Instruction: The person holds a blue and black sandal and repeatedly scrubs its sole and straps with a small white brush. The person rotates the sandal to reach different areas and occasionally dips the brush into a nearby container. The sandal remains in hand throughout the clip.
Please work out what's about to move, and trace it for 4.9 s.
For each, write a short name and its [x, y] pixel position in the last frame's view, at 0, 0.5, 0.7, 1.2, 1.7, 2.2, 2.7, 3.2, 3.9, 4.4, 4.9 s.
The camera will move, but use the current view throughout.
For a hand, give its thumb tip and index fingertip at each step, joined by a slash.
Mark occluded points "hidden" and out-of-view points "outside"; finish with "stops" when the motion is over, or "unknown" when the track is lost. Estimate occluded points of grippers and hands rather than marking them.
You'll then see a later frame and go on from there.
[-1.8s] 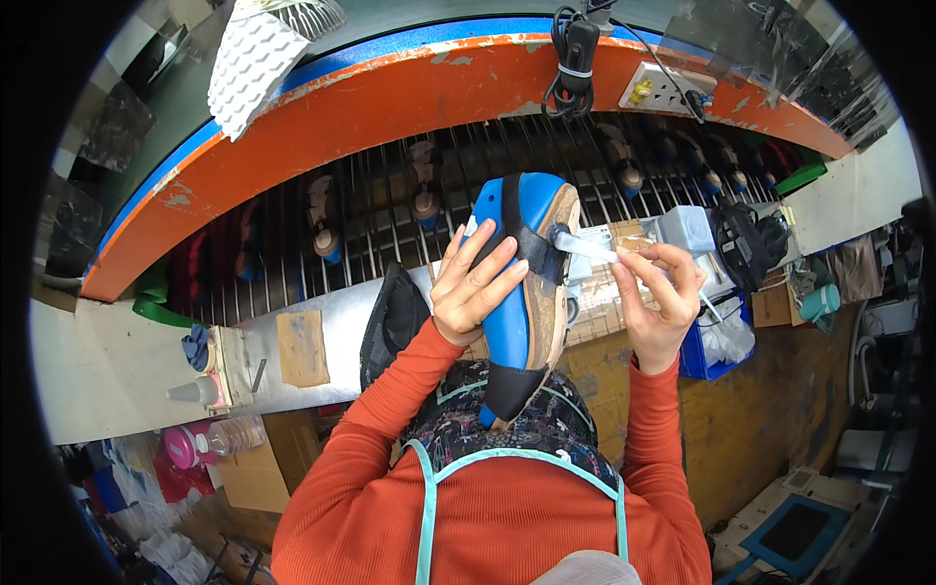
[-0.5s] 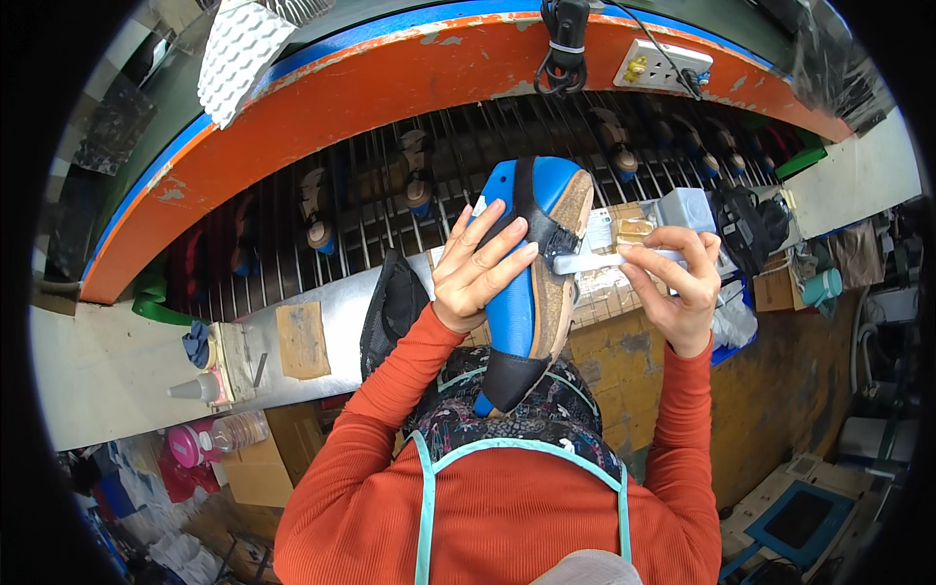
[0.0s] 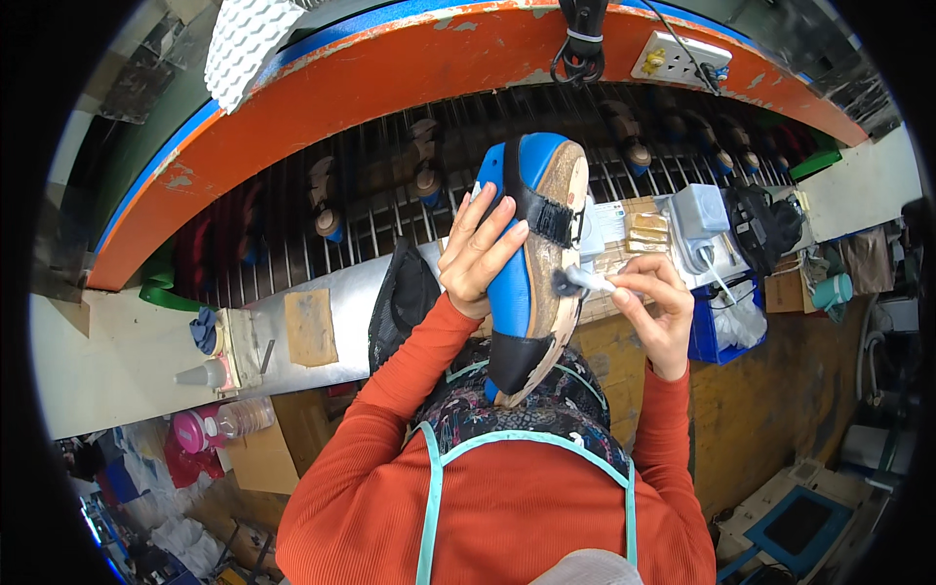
blue and black sandal: [534, 263] [532, 257] [532, 255] [526, 254] [517, 248] [519, 241] [516, 232] [514, 229] [520, 219] stops
small white brush: [597, 282] [586, 258] [584, 249] [582, 252] [576, 273] [570, 297] [574, 283] [576, 268] [578, 298] [579, 296] [580, 289]
left hand: [529, 245]/[528, 223] [521, 243]/[529, 225] [518, 241]/[530, 226] [513, 240]/[521, 221] [507, 223]/[511, 202] [510, 218]/[502, 191] [503, 211]/[495, 181] [499, 210]/[499, 182] [506, 204]/[500, 165] [506, 207]/[495, 166] [504, 213]/[497, 169]
right hand: [613, 291]/[614, 272] [607, 285]/[616, 265] [605, 280]/[617, 260] [601, 270]/[608, 253] [596, 286]/[597, 271] [588, 311]/[592, 295] [589, 305]/[588, 293] [589, 292]/[595, 277] [589, 313]/[593, 297] [594, 320]/[597, 303] [589, 305]/[596, 289]

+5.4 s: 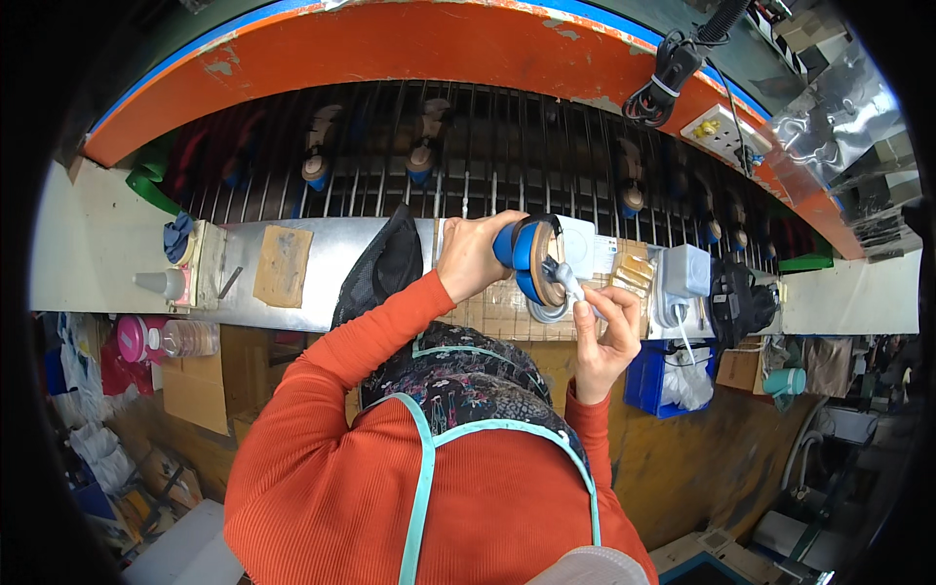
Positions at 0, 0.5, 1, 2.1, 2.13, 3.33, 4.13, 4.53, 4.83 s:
blue and black sandal: [532, 256] [537, 260] [540, 270] [451, 240] [444, 240] [541, 273] [529, 272] [538, 274] [537, 273]
small white brush: [572, 285] [576, 263] [583, 267] [562, 324] [561, 325] [579, 283] [584, 251] [582, 278] [587, 275]
left hand: [518, 262]/[526, 219] [502, 313]/[523, 271] [502, 341]/[539, 308] [400, 252]/[477, 200] [373, 220]/[473, 192] [529, 236]/[546, 247] [522, 248]/[537, 249] [531, 222]/[555, 242] [525, 206]/[556, 227]
right hand: [576, 301]/[585, 287] [580, 279]/[587, 264] [587, 278]/[594, 263] [570, 337]/[571, 337] [568, 335]/[569, 334] [585, 306]/[598, 292] [594, 272]/[606, 257] [597, 291]/[609, 277] [594, 300]/[604, 289]

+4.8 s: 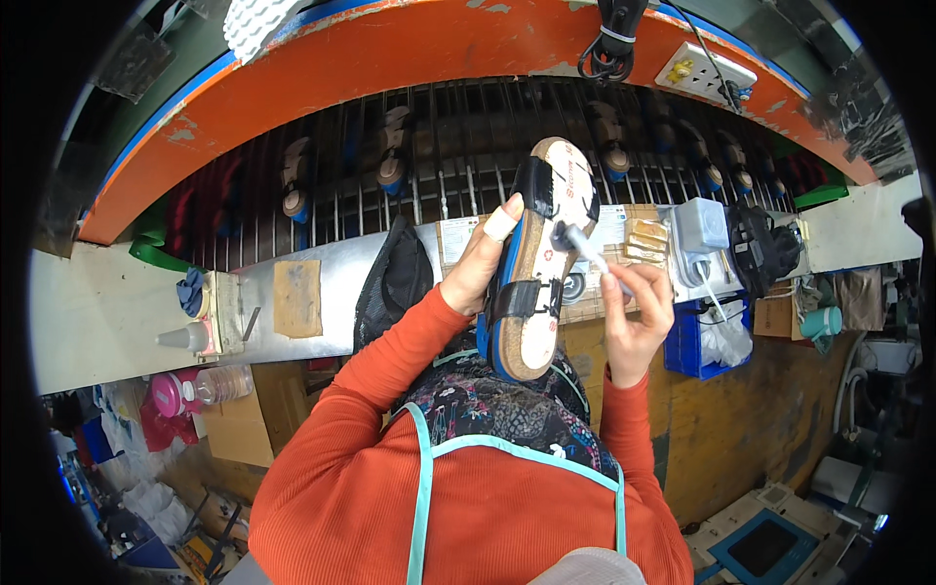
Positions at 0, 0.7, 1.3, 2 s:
blue and black sandal: [538, 259] [533, 252] [532, 235] [531, 231]
small white brush: [589, 252] [579, 251] [572, 271] [593, 253]
left hand: [509, 194]/[550, 208] [510, 201]/[536, 219] [517, 183]/[538, 200] [508, 175]/[545, 184]

